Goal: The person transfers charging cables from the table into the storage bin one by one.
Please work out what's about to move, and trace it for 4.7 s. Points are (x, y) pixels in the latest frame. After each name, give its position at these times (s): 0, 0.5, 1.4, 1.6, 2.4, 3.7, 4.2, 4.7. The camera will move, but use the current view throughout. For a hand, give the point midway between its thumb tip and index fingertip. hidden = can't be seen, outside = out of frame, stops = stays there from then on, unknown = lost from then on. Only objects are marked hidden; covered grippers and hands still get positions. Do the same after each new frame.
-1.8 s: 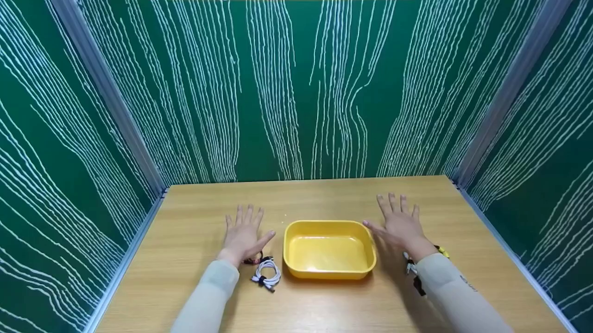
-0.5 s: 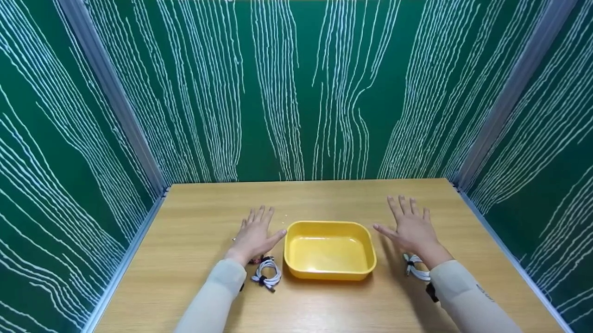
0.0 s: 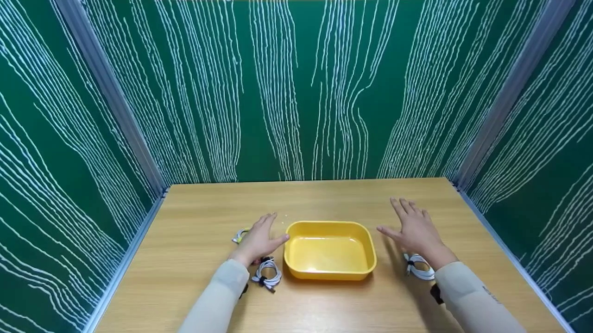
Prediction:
left hand: (294, 222) (298, 226) (301, 232) (302, 233) stops
right hand: (396, 211) (401, 213) (416, 221) (419, 222) (431, 228) (447, 235) (448, 244) (448, 251)

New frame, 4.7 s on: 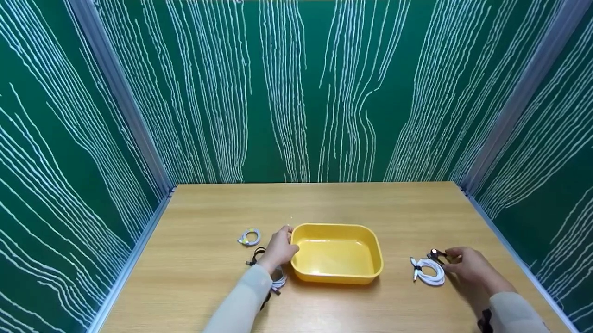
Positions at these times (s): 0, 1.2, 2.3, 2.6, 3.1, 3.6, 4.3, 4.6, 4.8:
coiled black cable with yellow tie: (441, 258) (442, 256) (434, 243) (429, 241) (416, 239) (408, 238) (398, 238) (393, 239) (390, 240)
right hand: (455, 257) (457, 257) (448, 245) (442, 243) (428, 241) (420, 241) (409, 241) (405, 241) (401, 241)

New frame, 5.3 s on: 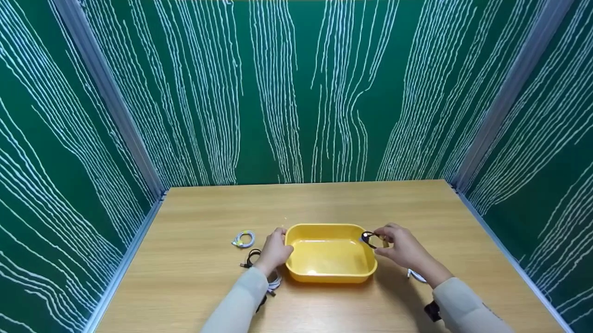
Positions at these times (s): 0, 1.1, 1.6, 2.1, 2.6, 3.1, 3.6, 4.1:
coiled black cable with yellow tie: (374, 240) (355, 243) (347, 246) (337, 248) (329, 251) (320, 257) (313, 260) (308, 263)
right hand: (386, 241) (368, 244) (358, 248) (349, 250) (342, 253) (333, 257) (328, 261) (324, 262)

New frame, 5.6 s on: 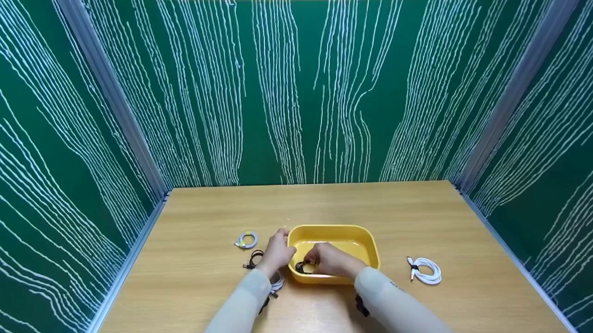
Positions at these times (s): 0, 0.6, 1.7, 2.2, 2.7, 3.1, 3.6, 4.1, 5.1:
right hand: (321, 266) (326, 261) (340, 248) (346, 245) (357, 242) (365, 240) (375, 238) (384, 240) (404, 244)

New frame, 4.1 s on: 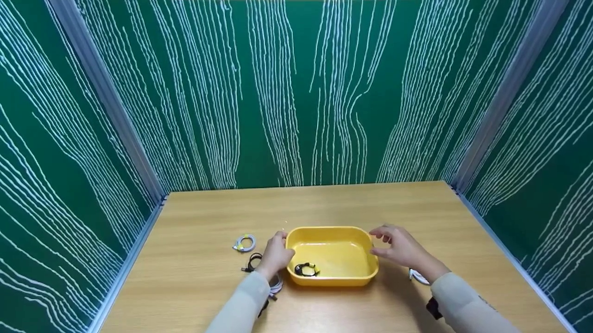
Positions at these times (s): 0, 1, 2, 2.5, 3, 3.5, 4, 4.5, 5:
right hand: (381, 241) (401, 245) (423, 250) (428, 258) (429, 265) (428, 266) (426, 266) (432, 264) (431, 270)

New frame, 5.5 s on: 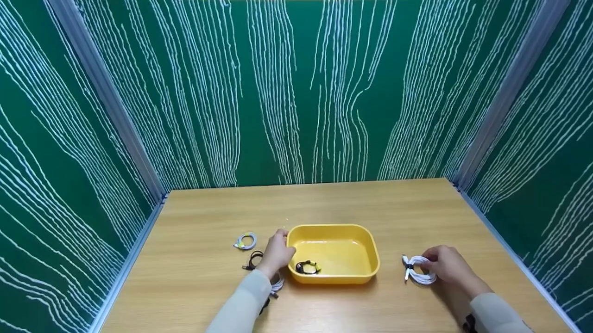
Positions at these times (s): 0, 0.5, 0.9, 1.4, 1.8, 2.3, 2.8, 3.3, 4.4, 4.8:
coiled white cable with black tie: (420, 270) (420, 268) (417, 261) (411, 255) (407, 248) (399, 243) (391, 241) (381, 240) (359, 246) (353, 252)
right hand: (433, 261) (432, 257) (431, 250) (425, 244) (421, 239) (411, 233) (402, 230) (392, 228) (367, 233) (361, 241)

